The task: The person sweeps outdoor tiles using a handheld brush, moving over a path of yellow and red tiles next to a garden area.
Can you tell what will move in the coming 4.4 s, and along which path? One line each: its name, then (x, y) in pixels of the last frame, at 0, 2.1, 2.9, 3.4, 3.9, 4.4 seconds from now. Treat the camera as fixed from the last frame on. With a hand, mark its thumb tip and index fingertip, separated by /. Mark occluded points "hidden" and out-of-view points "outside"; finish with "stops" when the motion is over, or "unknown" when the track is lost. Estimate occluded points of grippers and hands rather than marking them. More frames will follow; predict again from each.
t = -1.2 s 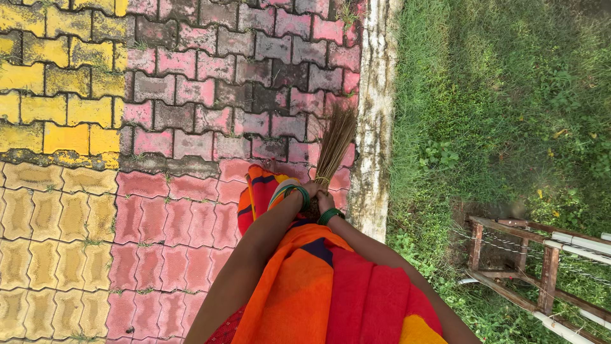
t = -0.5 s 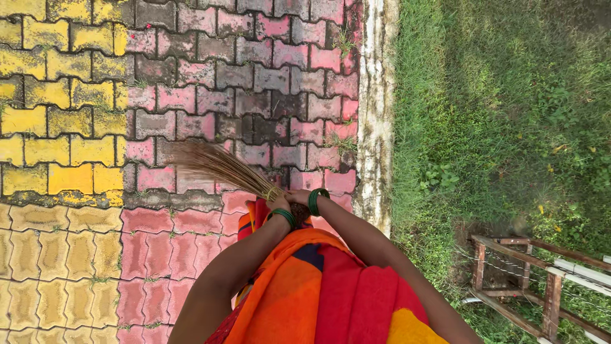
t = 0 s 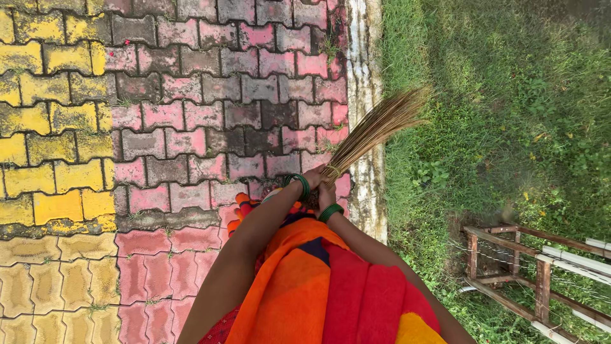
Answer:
brown straw hand broom: (361, 141) (368, 33) (332, 12) outside outside outside
left hand: (331, 178)/(329, 162) (344, 70)/(339, 66) (319, 41)/(317, 46) (297, 15)/(288, 14) outside outside
right hand: (320, 180)/(317, 179) (342, 74)/(341, 74) (311, 40)/(307, 45) (295, 17)/(298, 8) outside outside

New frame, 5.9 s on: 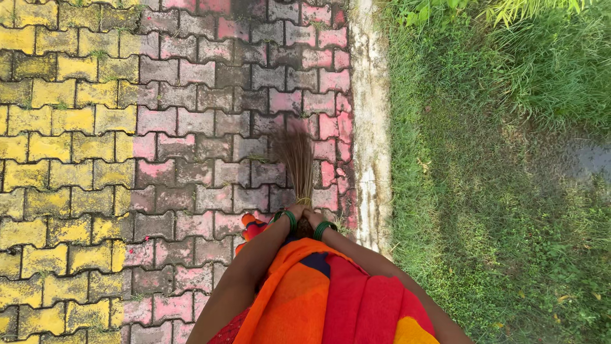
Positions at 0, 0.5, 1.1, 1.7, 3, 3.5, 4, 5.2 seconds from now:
brown straw hand broom: (301, 175) (320, 124) (335, 121) (296, 78) (278, 43) outside outside (378, 54)
left hand: (312, 202)/(311, 206) (322, 162)/(315, 159) (337, 148)/(338, 154) (322, 113)/(316, 116) (311, 56)/(304, 62) (358, 29)/(351, 28) (330, 16)/(324, 28) (355, 61)/(355, 67)
right hand: (296, 207)/(295, 214) (315, 169)/(314, 164) (326, 150)/(324, 158) (322, 116)/(319, 113) (305, 63)/(304, 67) (351, 23)/(350, 27) (330, 15)/(327, 20) (350, 44)/(347, 50)

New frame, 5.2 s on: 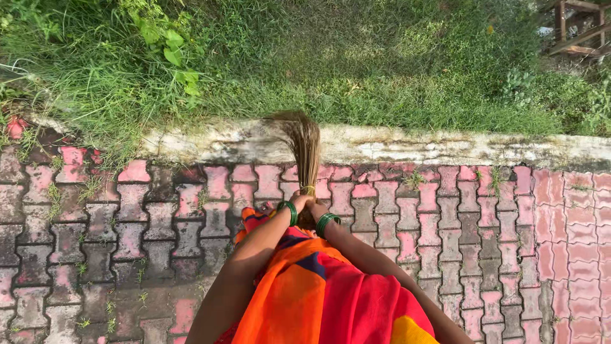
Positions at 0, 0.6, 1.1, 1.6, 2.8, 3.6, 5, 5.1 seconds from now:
brown straw hand broom: (306, 162) (389, 186) (393, 261) (408, 133) (506, 195) (526, 180) (603, 245) outside
left hand: (316, 190)/(314, 185) (373, 235)/(367, 220) (377, 266)/(368, 262) (396, 206)/(383, 194) (468, 224)/(459, 214) (508, 228)/(493, 217) (574, 258)/(563, 251) (578, 267)/(566, 263)
right hand: (304, 198)/(303, 198) (361, 240)/(368, 232) (358, 257)/(355, 252) (380, 212)/(394, 201) (460, 222)/(464, 228) (501, 227)/(501, 224) (572, 250)/(568, 252) (585, 258)/(580, 260)

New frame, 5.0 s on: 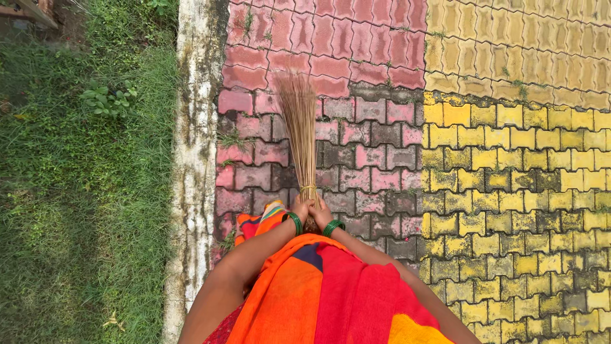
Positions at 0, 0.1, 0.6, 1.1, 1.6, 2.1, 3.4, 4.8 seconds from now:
brown straw hand broom: (303, 148) (333, 142) (261, 142) (274, 48) (268, 75) outside outside outside
left hand: (315, 195)/(308, 188) (325, 189)/(322, 184) (291, 161)/(288, 167) (285, 111)/(281, 109) (282, 102)/(274, 110) (291, 47)/(281, 50) outside outside
right hand: (305, 205)/(309, 189) (314, 192)/(318, 180) (284, 167)/(283, 159) (279, 123)/(291, 107) (270, 95)/(266, 96) (286, 63)/(289, 49) outside outside

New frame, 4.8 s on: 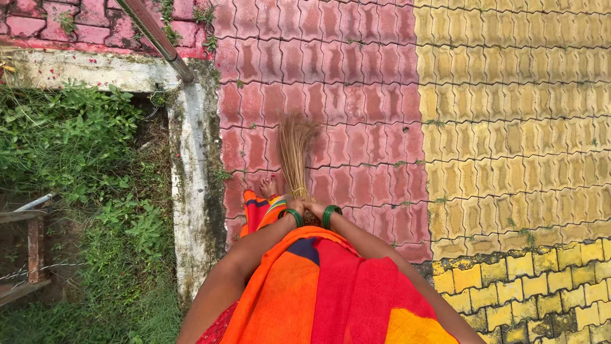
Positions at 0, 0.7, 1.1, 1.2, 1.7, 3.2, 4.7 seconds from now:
brown straw hand broom: (295, 165) (314, 113) (249, 95) (229, 91) (325, 21) outside outside
left hand: (304, 194)/(294, 195) (306, 146)/(303, 147) (280, 114)/(277, 122) (278, 103)/(275, 111) (331, 65)/(334, 73) outside outside
right hand: (299, 201)/(299, 197) (299, 151)/(302, 147) (279, 119)/(279, 127) (279, 107)/(275, 110) (322, 65)/(318, 66) outside outside

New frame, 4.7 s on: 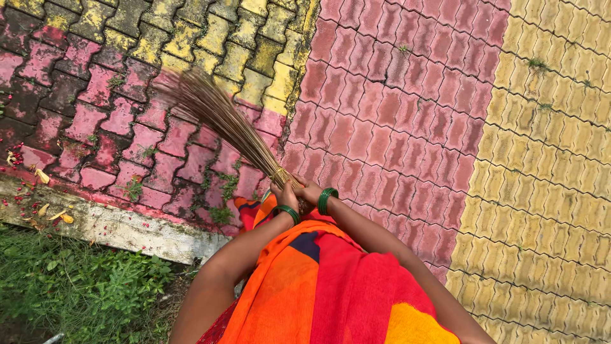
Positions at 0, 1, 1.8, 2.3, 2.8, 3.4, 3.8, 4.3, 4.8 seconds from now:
brown straw hand broom: (241, 137) (277, 52) (279, 26) outside outside outside outside outside outside
left hand: (288, 180)/(275, 175) (319, 93)/(300, 98) (306, 56)/(295, 65) (335, 9)/(322, 10) outside outside outside outside outside
right hand: (293, 191)/(291, 174) (320, 102)/(317, 91) (306, 52)/(303, 61) (325, 11)/(332, 16) outside outside outside outside outside

